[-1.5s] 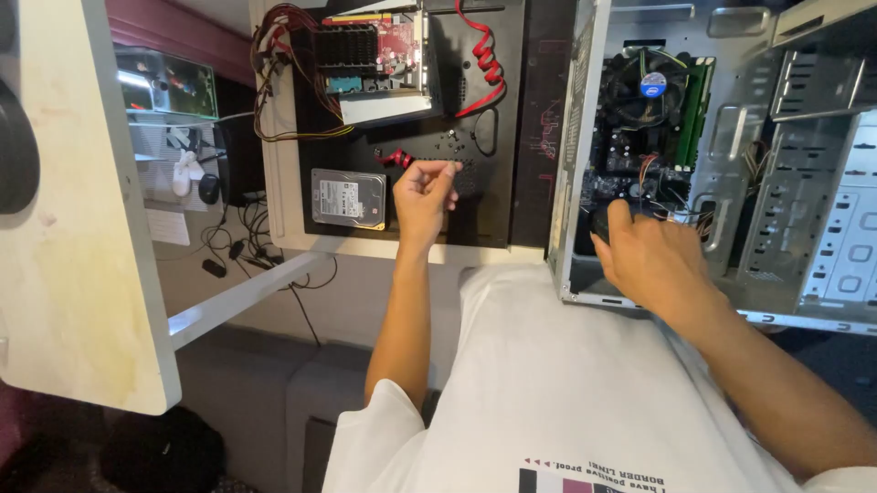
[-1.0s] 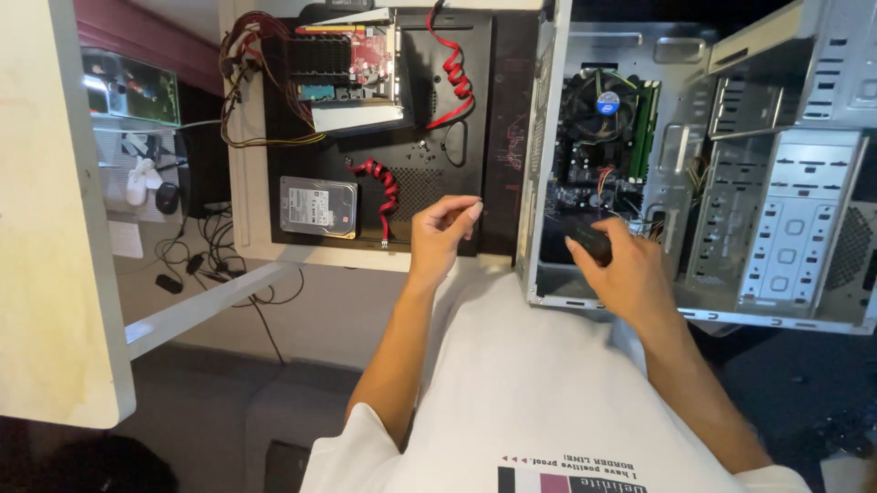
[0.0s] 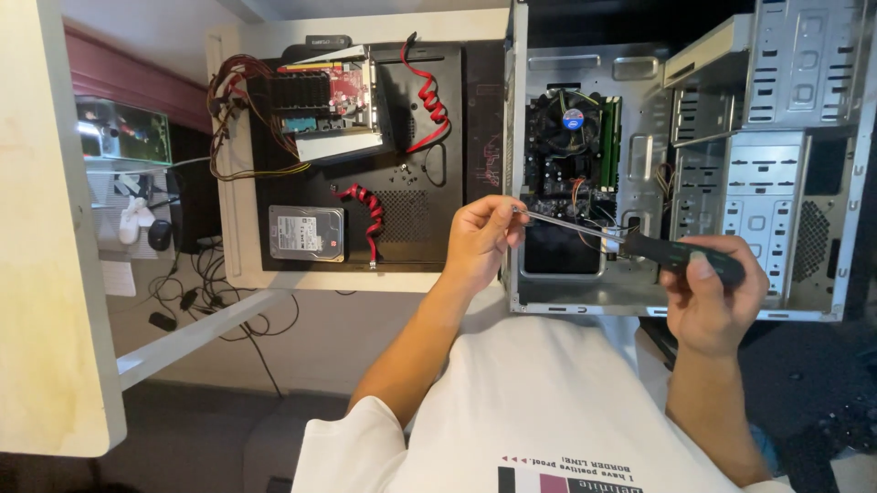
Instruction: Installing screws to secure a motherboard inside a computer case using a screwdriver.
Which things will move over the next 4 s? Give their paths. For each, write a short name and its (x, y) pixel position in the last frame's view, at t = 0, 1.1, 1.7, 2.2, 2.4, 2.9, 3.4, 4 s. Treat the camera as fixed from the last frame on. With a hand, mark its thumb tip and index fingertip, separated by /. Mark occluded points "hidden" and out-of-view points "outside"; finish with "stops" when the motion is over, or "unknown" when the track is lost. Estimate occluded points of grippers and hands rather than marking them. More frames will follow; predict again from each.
black-handled screwdriver: (644, 246) (624, 244) (620, 246) (617, 248) (604, 252) (603, 244) (617, 241) (639, 242)
small silver screw: (522, 211) (512, 219) (513, 221) (513, 218) (508, 216) (514, 205) (529, 202) (551, 204)
left hand: (505, 207)/(519, 209) (499, 209)/(508, 214) (502, 214)/(510, 218) (509, 212)/(512, 213) (501, 209)/(506, 213) (507, 199)/(512, 200) (524, 200)/(525, 201) (547, 199)/(549, 202)
right hand: (696, 262)/(691, 247) (669, 249)/(655, 242) (667, 250)/(655, 244) (651, 257)/(651, 247) (633, 267)/(631, 257) (634, 256)/(633, 241) (649, 266)/(655, 240) (686, 256)/(679, 243)

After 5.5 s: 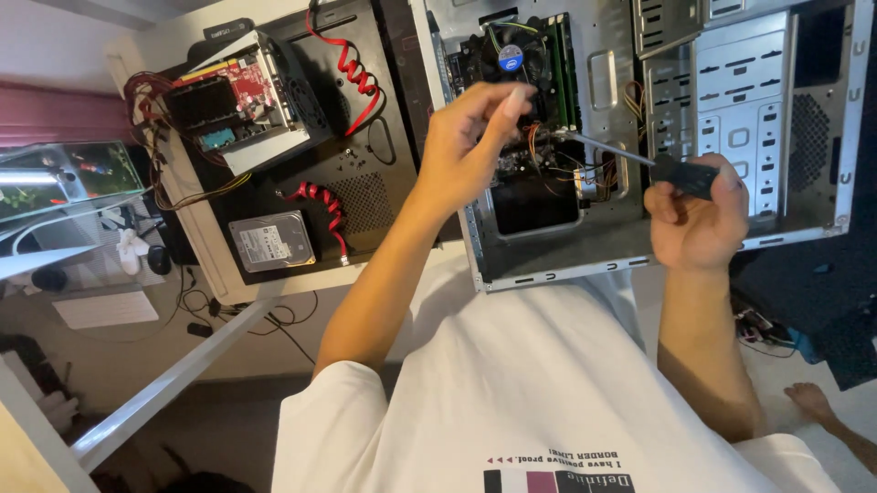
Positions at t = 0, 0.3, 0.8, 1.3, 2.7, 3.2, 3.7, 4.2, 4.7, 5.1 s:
black-handled screwdriver: (660, 167) (696, 160) (691, 159) (700, 143) (694, 119) (696, 126) (696, 119) (695, 123) outside outside
small silver screw: (563, 133) (622, 113) (616, 113) (621, 86) (565, 159) (565, 170) (563, 166) (563, 168) (528, 84) outside
left hand: (516, 106)/(529, 94) (556, 66)/(548, 11) (525, 55)/(528, 36) (525, 94)/(526, 26) (470, 202)/(440, 134) (470, 205)/(440, 144) (468, 208)/(438, 143) stops
right hand: (722, 178)/(699, 170) (762, 175)/(729, 165) (753, 175)/(722, 170) (756, 171)/(735, 159) (770, 96)/(754, 80) (772, 101)/(755, 82) (780, 89)/(755, 78) (781, 92)/(759, 83) outside outside

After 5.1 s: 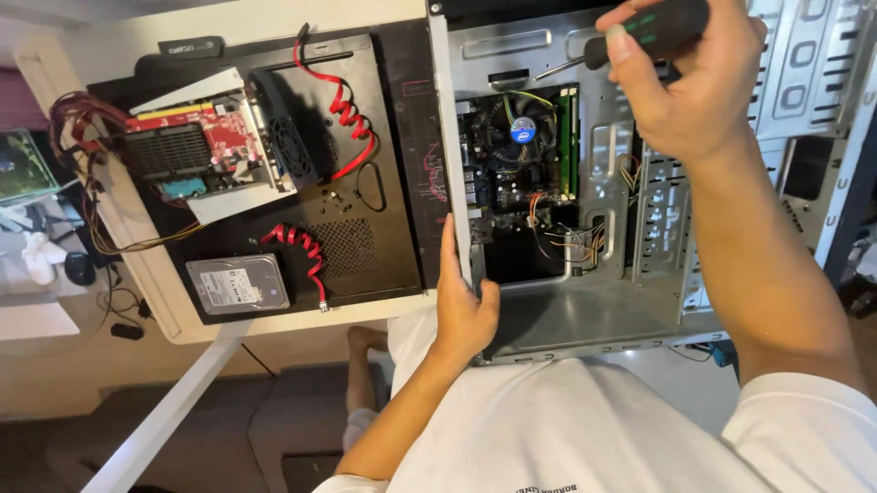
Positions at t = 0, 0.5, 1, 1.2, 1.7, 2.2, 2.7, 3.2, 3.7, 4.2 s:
black-handled screwdriver: (610, 47) (551, 55) (497, 62) (497, 60) (499, 58) (483, 73) hidden hidden hidden hidden
small silver screw: (534, 78) (493, 90) (471, 106) (473, 106) (478, 102) hidden hidden hidden hidden hidden
right hand: (620, 35)/(645, 0) (558, 44)/(572, 4) (488, 76)/(492, 45) (486, 75)/(492, 41) (488, 75)/(494, 43) (490, 83)/(498, 34) (482, 72)/(485, 10) (502, 58)/(489, 49) (489, 96)/(484, 54) (510, 84)/(496, 65)

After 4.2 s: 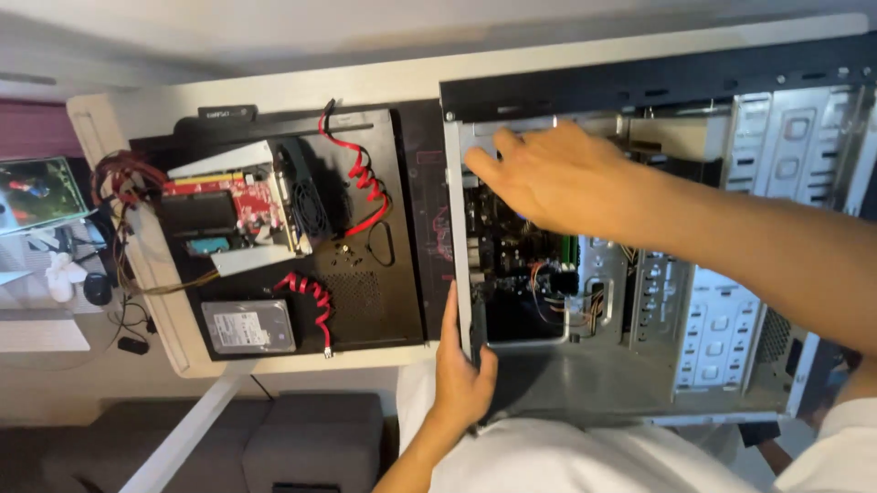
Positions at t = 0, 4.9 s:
left hand: (482, 355)/(455, 288) (489, 316)/(461, 236)
right hand: (518, 178)/(506, 161) (563, 104)/(545, 88)

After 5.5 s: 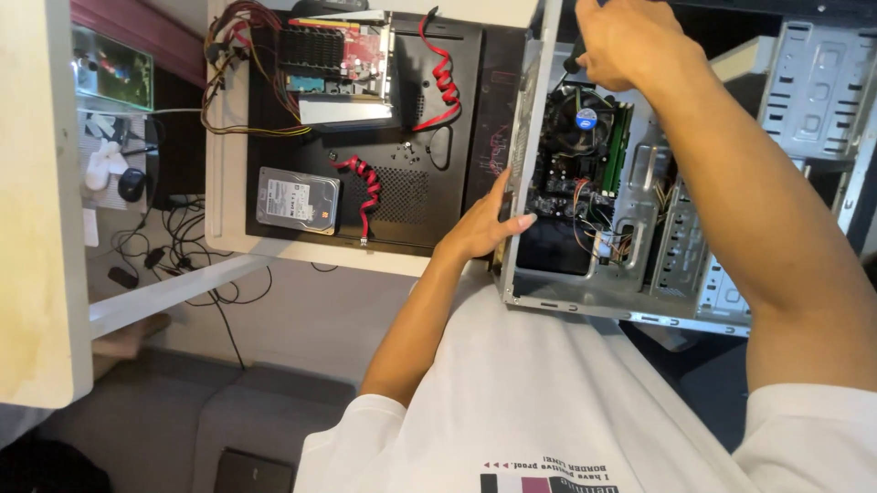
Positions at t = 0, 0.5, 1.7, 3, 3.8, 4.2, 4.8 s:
right hand: (588, 58)/(604, 25) (589, 61)/(624, 18) (593, 51)/(621, 9) (579, 51)/(599, 52) (614, 67)/(604, 54) (591, 59)/(597, 54) (596, 62)/(597, 24)

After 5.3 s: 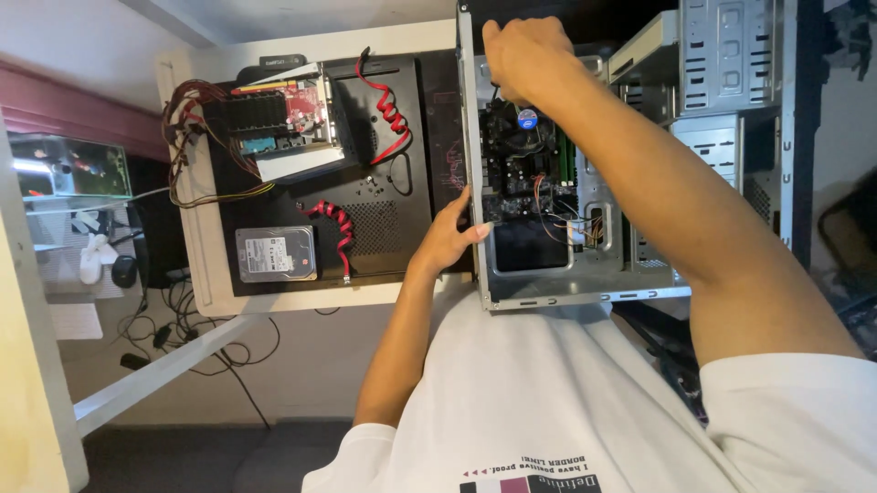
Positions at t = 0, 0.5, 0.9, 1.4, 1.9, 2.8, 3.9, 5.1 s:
black-handled screwdriver: (499, 93) (496, 81) (500, 76) (499, 76) (502, 82) (500, 75) (493, 76) (493, 77)
right hand: (520, 82)/(513, 46) (525, 80)/(507, 48) (525, 75)/(521, 42) (511, 75)/(520, 46) (499, 74)/(526, 53) (498, 65)/(531, 43) (527, 75)/(512, 43) (519, 76)/(512, 50)

